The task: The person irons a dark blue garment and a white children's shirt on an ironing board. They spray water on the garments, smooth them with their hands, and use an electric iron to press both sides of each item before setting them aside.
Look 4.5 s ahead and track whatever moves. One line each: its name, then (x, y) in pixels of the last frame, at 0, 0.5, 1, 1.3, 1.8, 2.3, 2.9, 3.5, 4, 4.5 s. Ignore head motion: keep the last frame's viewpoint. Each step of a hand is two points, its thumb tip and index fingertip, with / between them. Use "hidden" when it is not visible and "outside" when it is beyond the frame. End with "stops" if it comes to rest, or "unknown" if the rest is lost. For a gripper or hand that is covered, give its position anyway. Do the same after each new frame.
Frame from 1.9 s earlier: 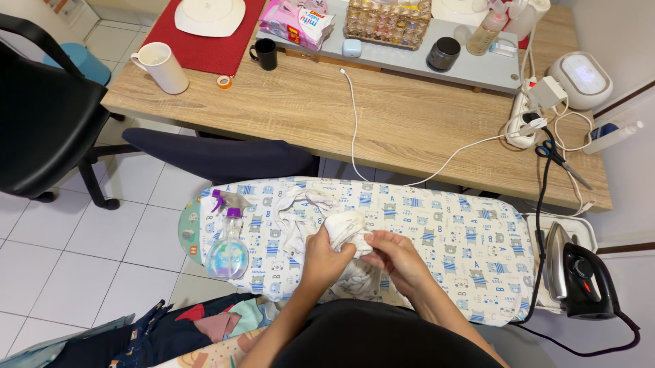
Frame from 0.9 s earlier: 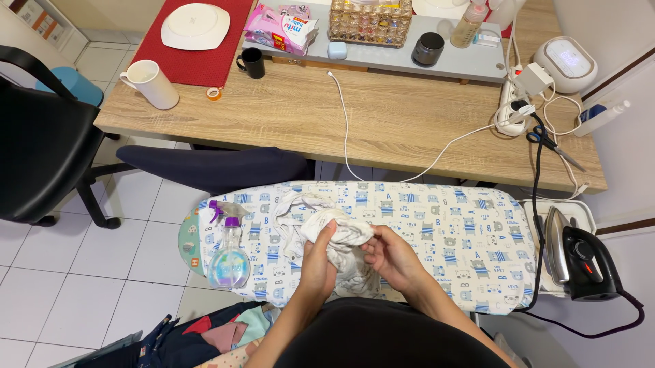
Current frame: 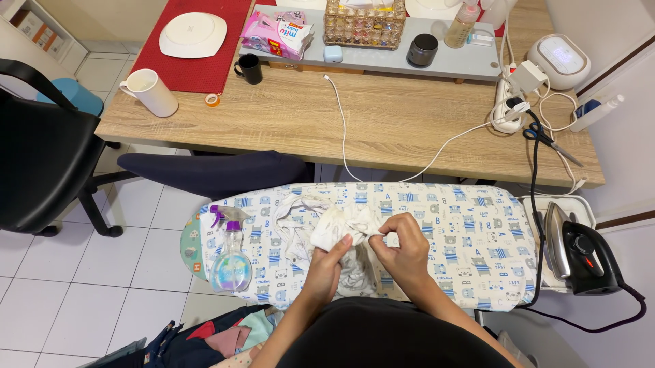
white children's garment: (336, 241) (334, 242) (340, 246) (337, 248) (339, 248) (335, 250) (330, 235) (378, 238) (371, 247) (350, 256)
left hand: (347, 237)/(347, 221) (345, 239)/(343, 221) (375, 249)/(365, 239) (337, 232)/(339, 227) (340, 230)/(348, 221) (320, 225)/(331, 222) (243, 216)/(257, 221) (360, 251)/(341, 204) (346, 249)/(343, 234) (326, 240)/(325, 227)
right hand: (377, 230)/(385, 226) (375, 232)/(382, 234) (396, 221)/(406, 227) (373, 242)/(365, 230) (376, 241)/(366, 203) (386, 224)/(383, 228) (447, 182)/(449, 191) (545, 201)/(550, 209) (419, 234)/(422, 219) (341, 226)/(358, 217)

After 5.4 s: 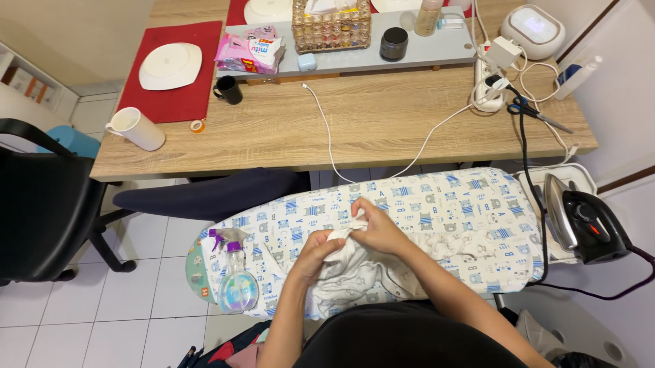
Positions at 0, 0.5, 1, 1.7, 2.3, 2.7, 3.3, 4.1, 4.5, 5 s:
white children's garment: (356, 266) (347, 259) (356, 257) (351, 259) (346, 259) (343, 261) (356, 258) (345, 267) (349, 266) (344, 256)
left hand: (343, 242)/(348, 244) (324, 226)/(337, 217) (362, 246)/(358, 234) (335, 237)/(338, 226) (334, 245)/(329, 229) (323, 251)/(316, 236) (356, 255)/(346, 238) (328, 249)/(326, 237) (328, 263)/(323, 225) (291, 254)/(297, 250)
right hand: (353, 237)/(354, 219) (355, 226)/(345, 204) (367, 216)/(365, 207) (352, 226)/(356, 214) (345, 234)/(344, 216) (340, 242)/(347, 220) (363, 229)/(369, 223) (345, 240)/(344, 227) (360, 227)/(362, 223) (420, 145)/(423, 144)

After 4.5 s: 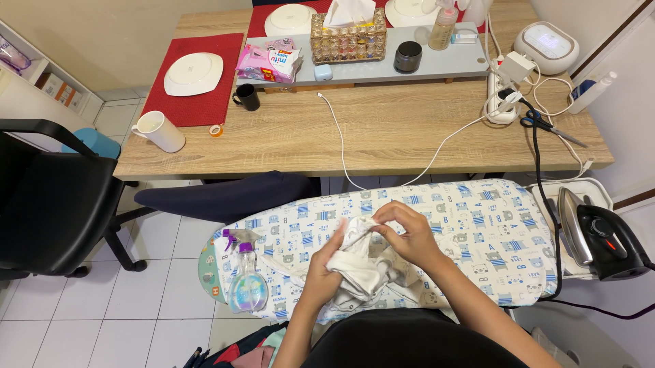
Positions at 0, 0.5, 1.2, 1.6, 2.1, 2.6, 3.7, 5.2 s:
white children's garment: (364, 266) (361, 255) (353, 263) (338, 258) (357, 261) (353, 259) (356, 273) (353, 262)
left hand: (344, 263)/(340, 224) (309, 251)/(314, 247) (313, 266)/(318, 254) (266, 243)/(265, 234) (315, 246)/(328, 244) (318, 232)/(317, 219) (353, 252)/(353, 248) (346, 238)/(348, 240)
right hand: (377, 228)/(379, 223) (439, 150)/(441, 149) (388, 270)/(380, 263) (396, 265)/(393, 261) (402, 230)/(390, 226) (403, 243)/(401, 238) (363, 247)/(365, 232) (389, 244)/(369, 237)

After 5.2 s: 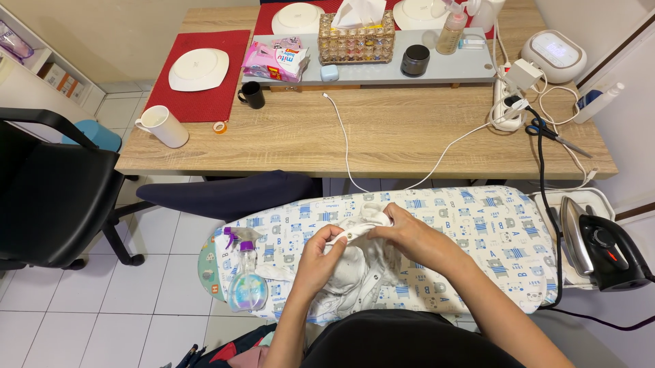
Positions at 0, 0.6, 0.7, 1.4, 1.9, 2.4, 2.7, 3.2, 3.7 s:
left hand: (346, 239)/(349, 241) (367, 240)/(364, 235) (370, 242)/(368, 236) (373, 254)/(365, 242) (360, 246)/(364, 247) (362, 248)/(352, 222) (343, 243)/(350, 218) (366, 262)/(364, 243) (326, 231)/(331, 227)
right hand: (390, 247)/(370, 239) (379, 247)/(386, 235) (381, 245)/(388, 236) (378, 241)/(381, 238) (381, 233)/(384, 227) (372, 252)/(365, 242) (365, 259)/(368, 246) (377, 250)/(385, 247) (372, 264)/(377, 255)

